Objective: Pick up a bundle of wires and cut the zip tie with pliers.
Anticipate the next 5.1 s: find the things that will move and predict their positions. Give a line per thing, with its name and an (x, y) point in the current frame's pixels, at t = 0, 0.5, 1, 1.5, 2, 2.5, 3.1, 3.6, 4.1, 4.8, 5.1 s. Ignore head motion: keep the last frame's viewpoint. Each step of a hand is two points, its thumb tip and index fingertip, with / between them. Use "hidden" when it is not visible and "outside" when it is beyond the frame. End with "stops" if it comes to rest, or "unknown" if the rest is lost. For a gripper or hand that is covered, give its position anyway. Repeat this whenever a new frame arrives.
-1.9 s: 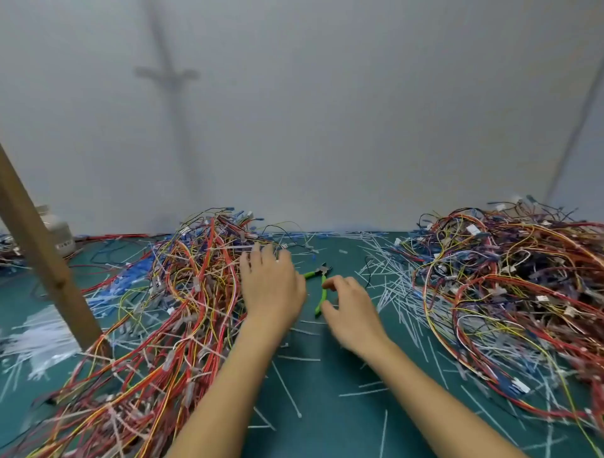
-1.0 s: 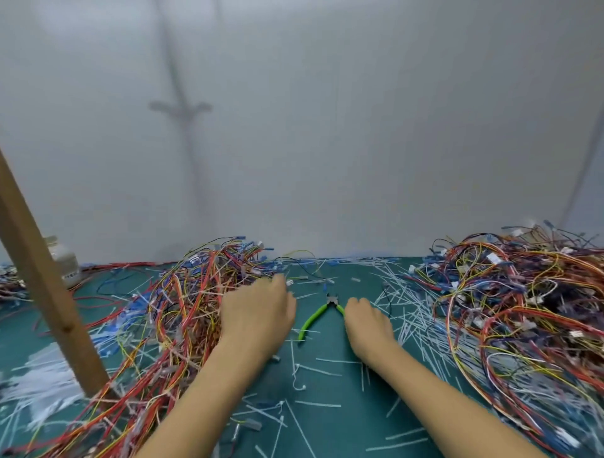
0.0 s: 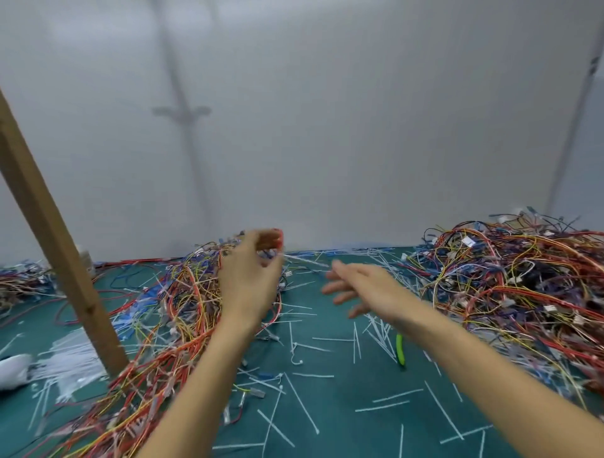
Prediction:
zip-tied bundle of multicolored wires: (277, 260) (353, 272) (426, 265) (412, 265) (387, 260) (395, 261) (400, 259) (448, 243) (357, 245) (370, 220) (372, 214)
left hand: (280, 254)/(279, 232) (282, 276)/(284, 272) (269, 293)/(270, 292) (295, 237)/(297, 224) (306, 232)/(311, 234) (321, 251)/(320, 251) (301, 268)/(295, 272) (285, 281)/(277, 275) (358, 216)/(369, 216) (364, 200)/(372, 197) (368, 188)/(372, 184)
right hand: (330, 260)/(322, 276) (346, 251)/(338, 254) (435, 212)/(421, 213) (417, 228)/(406, 229) (385, 236)/(371, 237) (400, 227)/(387, 221) (411, 223)/(400, 217) (461, 189)/(440, 188) (357, 251)/(353, 257) (368, 226)/(361, 228) (371, 215)/(360, 215)

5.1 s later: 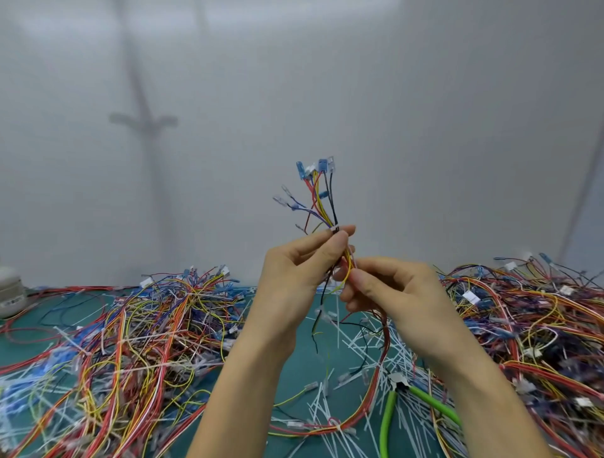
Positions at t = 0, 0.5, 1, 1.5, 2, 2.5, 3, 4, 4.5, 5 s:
green-handled cutting pliers: (399, 390) (399, 390) (399, 390) (399, 390) (399, 390) (399, 390) (399, 390) (399, 390) (396, 397) (370, 342)
zip-tied bundle of multicolored wires: (351, 272) (350, 277) (349, 273) (316, 271) (334, 261) (291, 271) (321, 239) (337, 264) (314, 321) (319, 322)
left hand: (346, 237)/(353, 228) (354, 281)/(359, 284) (329, 260)/(345, 253) (273, 233)/(280, 218) (263, 247)/(273, 215) (246, 256)/(241, 223) (251, 261)/(244, 234) (253, 240)/(264, 237) (303, 265)/(316, 250) (312, 286)/(317, 258)
right hand: (350, 270)/(335, 271) (350, 261)/(328, 249) (337, 272)/(323, 257) (324, 329)/(333, 276) (344, 272)/(323, 270) (301, 332)/(300, 316) (338, 278)/(338, 273) (363, 314)/(362, 306) (403, 397)/(409, 371) (372, 338)/(386, 338)

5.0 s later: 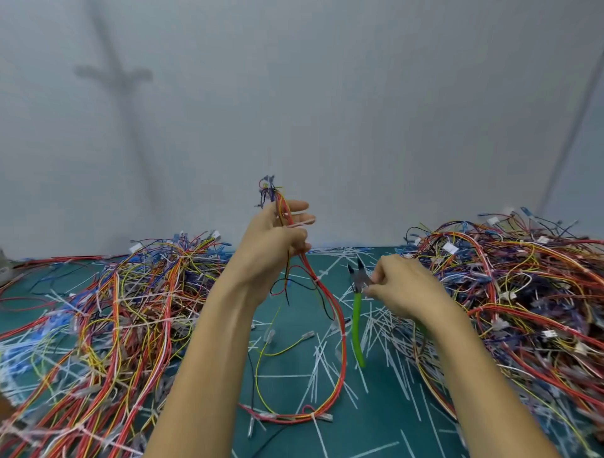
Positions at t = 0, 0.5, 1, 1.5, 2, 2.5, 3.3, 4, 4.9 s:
green-handled cutting pliers: (361, 291) (377, 198) (396, 204) (406, 199) (404, 201) (383, 215) (432, 185) (347, 226) (350, 222)
zip-tied bundle of multicolored wires: (311, 274) (307, 274) (334, 260) (348, 257) (363, 247) (356, 253) (339, 246) (331, 247) (336, 247)
left hand: (304, 240)/(308, 212) (295, 206)/(319, 221) (334, 235)/(350, 227) (361, 237)/(363, 235) (339, 187)/(351, 204) (333, 202)/(347, 180) (318, 203)/(322, 175) (325, 206)/(329, 186) (326, 205)/(330, 187)
right hand: (362, 288)/(375, 288) (386, 188)/(379, 189) (366, 207)/(385, 217) (361, 187)/(362, 198) (351, 200)/(354, 208) (337, 205)/(339, 220) (467, 159)/(409, 182) (344, 225)/(361, 265) (336, 221)/(362, 263)

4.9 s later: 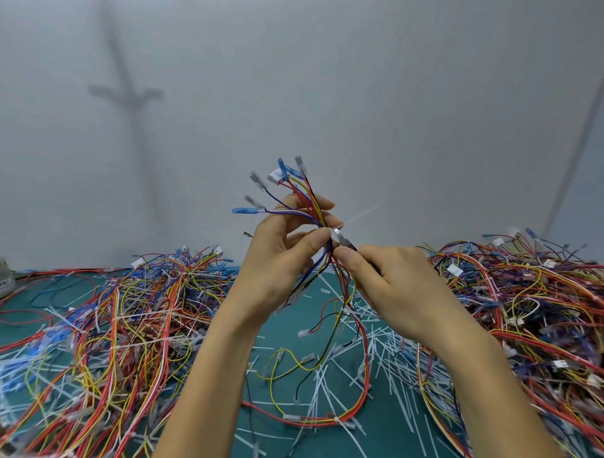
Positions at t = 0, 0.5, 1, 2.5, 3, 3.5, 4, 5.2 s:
green-handled cutting pliers: (354, 250) (353, 252) (376, 253) (379, 242) (383, 241) (375, 246) (375, 246) (352, 257)
zip-tied bundle of multicolored wires: (339, 271) (339, 275) (336, 266) (350, 250) (346, 249) (343, 250) (345, 256) (329, 259)
left hand: (329, 228)/(333, 210) (329, 231)/(333, 212) (299, 214)/(304, 221) (345, 226)/(349, 226) (334, 237)/(343, 218) (330, 239)/(336, 218) (327, 223)/(348, 203) (312, 221)/(304, 198)
right hand: (339, 245)/(365, 287) (340, 247)/(366, 289) (338, 243)/(350, 262) (337, 241)/(337, 242) (343, 234)/(341, 234) (337, 235)/(337, 238) (339, 231)/(335, 240) (325, 237)/(346, 274)

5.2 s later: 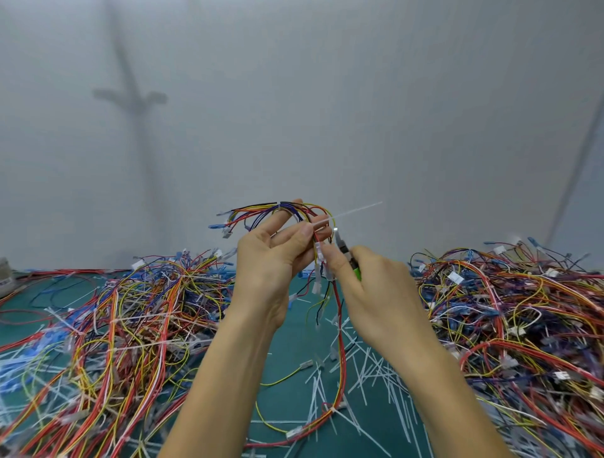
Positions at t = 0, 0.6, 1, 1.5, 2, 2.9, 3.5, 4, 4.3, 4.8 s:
green-handled cutting pliers: (351, 263) (334, 245) (337, 245) (332, 244) (339, 242) (380, 261) (381, 258) (391, 248) (370, 243) (342, 262)
zip-tied bundle of multicolored wires: (328, 264) (325, 264) (327, 264) (325, 263) (330, 265) (341, 258) (344, 255) (334, 261) (331, 262) (321, 260)
left hand: (312, 226)/(304, 203) (321, 228)/(307, 205) (325, 231)/(312, 211) (327, 226)/(315, 223) (330, 230)/(330, 216) (306, 238)/(313, 238) (343, 277)/(335, 218) (320, 250)/(303, 222) (312, 239)/(301, 222) (316, 238)/(304, 217)
right hand: (325, 243)/(345, 280) (326, 240)/(329, 285) (328, 238)/(331, 285) (332, 238)/(335, 290) (335, 233)/(340, 292) (342, 249)/(347, 254) (344, 247)/(347, 253) (366, 214)/(355, 210) (354, 227)/(370, 228) (321, 246)/(333, 293)

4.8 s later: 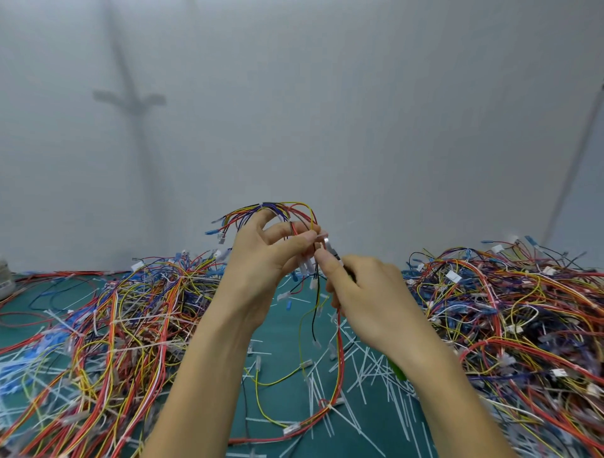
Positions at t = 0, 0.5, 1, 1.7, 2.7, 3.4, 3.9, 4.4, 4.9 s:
green-handled cutting pliers: (340, 262) (331, 247) (333, 246) (372, 251) (372, 262) (375, 255) (367, 250) (338, 257) (336, 257)
zip-tied bundle of multicolored wires: (319, 260) (322, 258) (325, 259) (325, 258) (332, 257) (332, 267) (323, 269) (328, 272) (332, 277)
left hand: (314, 238)/(302, 218) (318, 234)/(307, 211) (320, 233)/(313, 214) (312, 237)/(301, 222) (279, 238)/(261, 245) (340, 260)/(326, 252) (316, 244)/(312, 237) (317, 242)/(314, 237) (321, 240)/(316, 238)
right hand: (318, 246)/(331, 293) (330, 241)/(332, 289) (327, 237)/(337, 293) (362, 217)/(346, 269) (321, 261)/(341, 262) (339, 243)/(343, 241) (342, 227)/(337, 260) (324, 247)/(347, 292) (322, 249)/(344, 301)

